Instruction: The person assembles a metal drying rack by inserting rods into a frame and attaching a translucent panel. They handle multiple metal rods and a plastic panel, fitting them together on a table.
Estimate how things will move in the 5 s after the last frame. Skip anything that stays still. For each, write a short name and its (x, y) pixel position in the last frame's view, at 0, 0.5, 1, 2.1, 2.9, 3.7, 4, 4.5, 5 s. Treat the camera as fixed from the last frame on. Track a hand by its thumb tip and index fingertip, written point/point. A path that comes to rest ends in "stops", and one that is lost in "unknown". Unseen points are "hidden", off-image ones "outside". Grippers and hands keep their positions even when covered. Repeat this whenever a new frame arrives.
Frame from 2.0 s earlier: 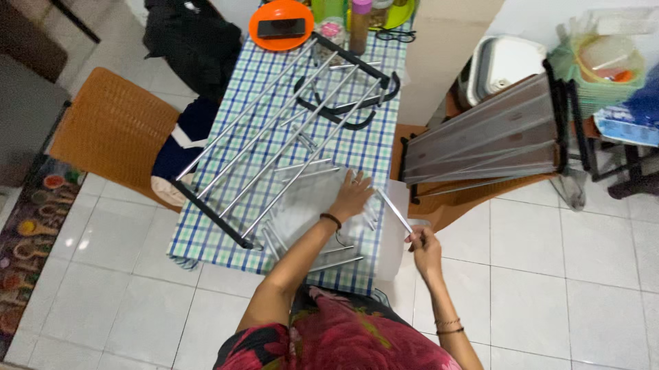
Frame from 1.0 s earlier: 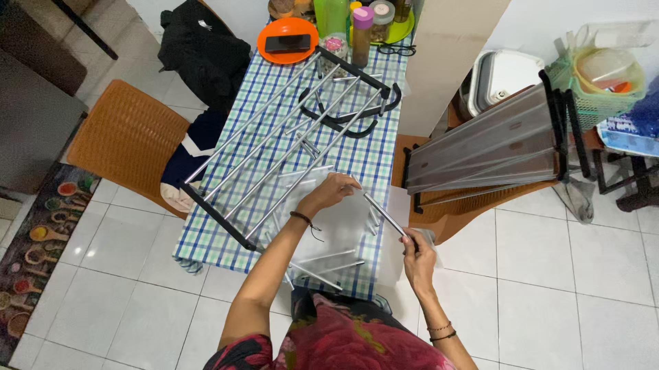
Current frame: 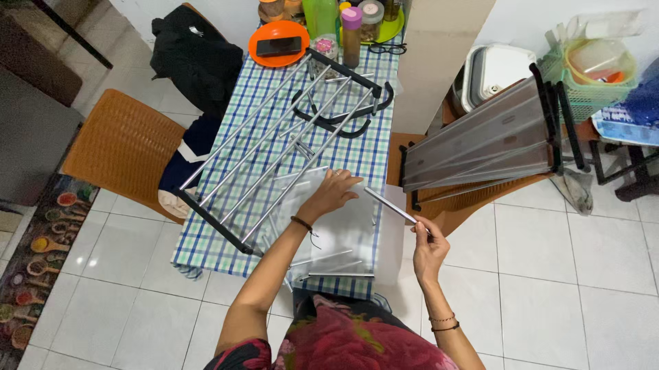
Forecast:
short metal rod: (391, 206) (383, 204) (347, 194) (342, 184) stops
translucent plastic panel with rod: (342, 226) (339, 226) (333, 234) (315, 205) stops
translucent plastic panel: hidden hidden hidden (373, 82) (370, 78) (370, 74) (366, 69) (364, 43) (346, 198)
short metal rod: hidden hidden hidden hidden (357, 80) (391, 58) (388, 53) (410, 63) (385, 179)
left hand: (359, 197)/(362, 180) (361, 200)/(362, 190) (367, 207)/(364, 199) (346, 218)/(337, 196) unknown
right hand: (418, 224)/(416, 218) (408, 221)/(408, 214) (373, 201)/(384, 180) (395, 89)/(396, 88) (365, 81)/(359, 73) (394, 69)/(400, 65) (399, 60)/(404, 58) (424, 64)/(422, 54) (386, 172)/(384, 162)

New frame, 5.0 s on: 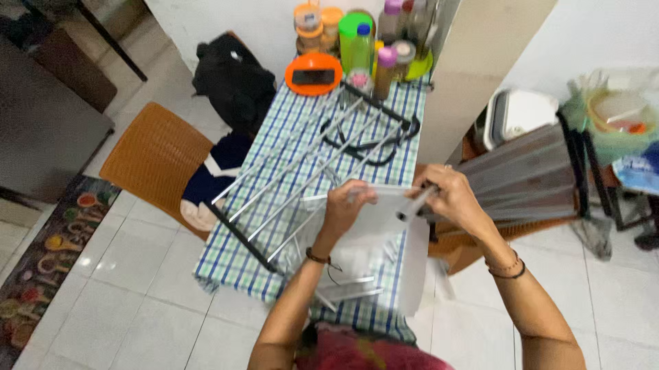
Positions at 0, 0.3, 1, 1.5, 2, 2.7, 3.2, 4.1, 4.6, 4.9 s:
translucent plastic panel: (373, 218) (366, 227) (371, 232) (395, 250) (357, 241) (315, 223) (324, 226) (385, 238) (355, 238) (348, 242)
short metal rod: (415, 203) (452, 207) (478, 237) (445, 247) (363, 201) (283, 131) (293, 132) (353, 216) (337, 235) (347, 234)
short metal rod: hidden hidden hidden hidden hidden (355, 139) (362, 125) (441, 254) (414, 276) (406, 272)
left hand: (373, 194)/(367, 184) (341, 189)/(343, 190) (346, 198)/(348, 200) (382, 218)/(381, 225) (314, 208)/(327, 213) (260, 206)/(277, 209) (273, 206)/(289, 209) (322, 234)/(339, 230) (341, 250)/(314, 234) (382, 260)/(383, 237)
right hand: (416, 196)/(415, 187) (446, 196)/(445, 193) (453, 215)/(455, 202) (425, 215)/(426, 212) (415, 181)/(412, 184) (358, 143)/(363, 136) (356, 146)/(354, 134) (439, 236)/(440, 225) (407, 244)/(408, 241) (405, 236)/(406, 230)

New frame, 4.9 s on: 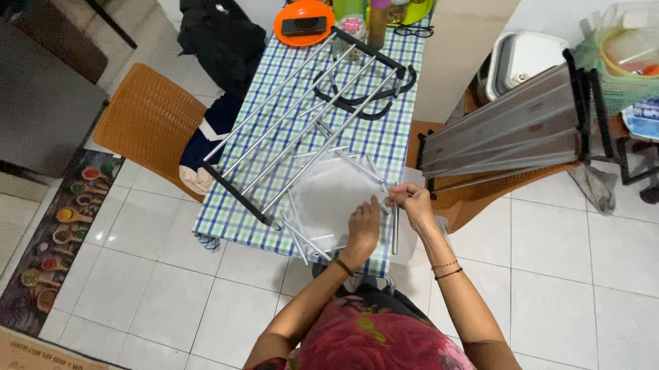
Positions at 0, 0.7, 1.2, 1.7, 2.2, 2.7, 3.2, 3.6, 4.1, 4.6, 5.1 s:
translucent plastic panel: (338, 200) (343, 191) (347, 190) (342, 197) (337, 199) (345, 199) (350, 196) (351, 195) (361, 197) (374, 191) (365, 186)
short metal rod: (310, 172) (327, 162) (327, 162) (327, 162) (327, 162) (327, 162) (322, 157) (318, 159) (312, 166) (321, 168) (326, 213)
short metal rod: (395, 226) (412, 166) (398, 173) (383, 186) (353, 220) (383, 228) (390, 219) (396, 218) (405, 216) (431, 197) (392, 153)
left hand: (372, 216)/(371, 193) (363, 202)/(362, 190) (364, 202)/(363, 191) (368, 203)/(363, 201) (369, 205)/(366, 208) (362, 215)/(361, 200) (309, 187)/(307, 176) (312, 192)/(307, 186) (319, 201)/(310, 186) (326, 203)/(313, 175) (344, 230)/(337, 223)
right hand: (394, 191)/(394, 186) (431, 151)/(443, 142) (413, 157)/(422, 144) (402, 170)/(400, 159) (371, 203)/(372, 187) (396, 203)/(400, 192) (367, 252)/(376, 211) (377, 242)/(387, 218) (396, 223)/(412, 209) (423, 206)/(431, 190) (405, 178)/(401, 160)

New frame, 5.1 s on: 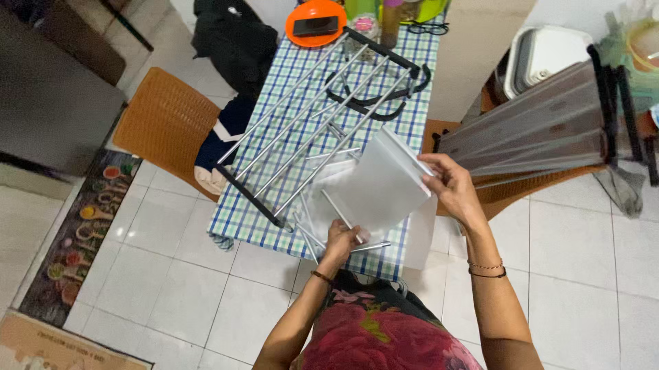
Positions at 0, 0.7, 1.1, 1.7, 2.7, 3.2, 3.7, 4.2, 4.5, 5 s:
translucent plastic panel: (379, 185) (365, 184) (363, 187) (362, 183) (355, 186) (358, 188) (356, 188) (357, 186) (366, 173) (329, 157)
short metal rod: (340, 214) (353, 222) (371, 210) (403, 190) (411, 164) (402, 158) (399, 160) (408, 156) (424, 146) (250, 38)
short metal rod: (409, 152) (373, 150) (362, 171) (356, 163) (297, 199) (299, 202) (300, 202) (301, 200) (301, 189) (266, 149)
left hand: (356, 228)/(349, 221) (369, 218)/(374, 220) (362, 190)/(344, 172) (350, 169)/(340, 166) (312, 201)/(306, 193) (306, 195)/(310, 192) (309, 195)/(310, 196) (311, 195)/(311, 196) (311, 185)/(309, 182) (276, 139)/(273, 128)
right hand: (422, 178)/(418, 159) (388, 159)/(387, 149) (376, 177)/(372, 161) (386, 206)/(392, 175) (406, 173)/(409, 167) (406, 170)/(409, 165) (404, 174)/(411, 170) (402, 174)/(410, 173) (416, 166)/(422, 163) (386, 144)/(387, 147)

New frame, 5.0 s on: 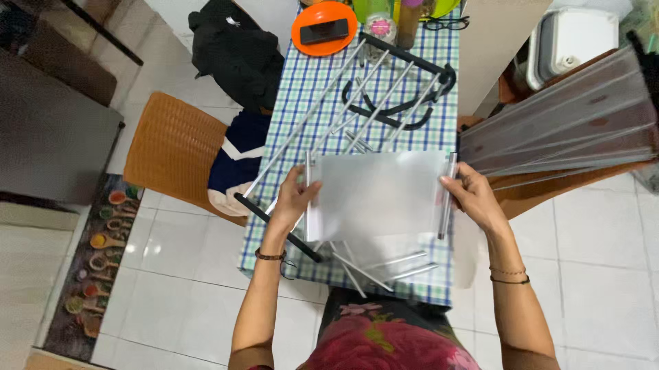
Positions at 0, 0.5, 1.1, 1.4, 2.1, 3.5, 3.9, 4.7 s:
translucent plastic panel: (379, 195) (314, 164) (312, 162) (308, 163) (322, 142) (411, 12) (407, 25) (411, 19)
short metal rod: (447, 195) (364, 181) (361, 180) (353, 184) (365, 170) (472, 32) (461, 39) (464, 30)
short metal rod: (308, 193) (266, 143) (266, 144) (264, 143) (276, 119) outside outside outside
left hand: (318, 182)/(311, 170) (273, 141)/(268, 145) (276, 140)/(270, 151) (275, 140)/(271, 151) (280, 121)/(277, 123) (357, 4)/outside outside (367, 2)/outside
right hand: (442, 177)/(441, 179) (361, 160)/(363, 167) (358, 156)/(361, 167) (352, 164)/(355, 174) (365, 152)/(369, 161) (466, 27)/(476, 21) (457, 32)/(470, 28) (454, 26)/(468, 22)

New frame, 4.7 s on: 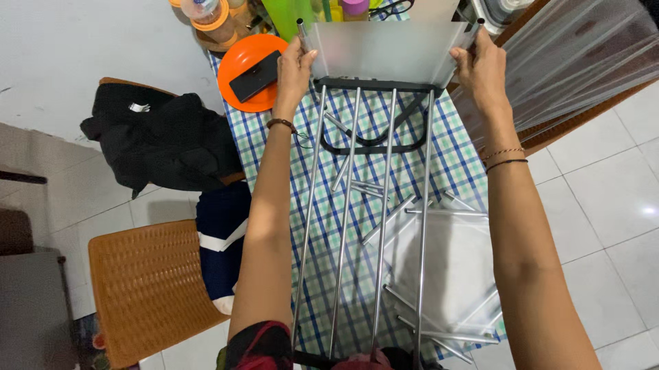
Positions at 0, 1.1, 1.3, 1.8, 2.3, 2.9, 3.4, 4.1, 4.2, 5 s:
short metal rod: (465, 46) (464, 51) (465, 49) (465, 51) (458, 48) (458, 46) (453, 51) stops
left hand: (314, 50)/(307, 49) (315, 42)/(307, 16) (315, 41)/(308, 17) (315, 48)/(307, 25) (309, 46)/(293, 22) (311, 47)/(301, 42) (292, 14)/(305, 27) stops
right hand: (451, 47)/(466, 36) (452, 50)/(466, 44) (451, 50)/(465, 41) (451, 48)/(463, 35) (447, 44)/(462, 42) (446, 44)/(459, 37) (467, 12)/(465, 15) (460, 19)/(463, 23) (464, 13)/(464, 17) (474, 8)/(454, 15)

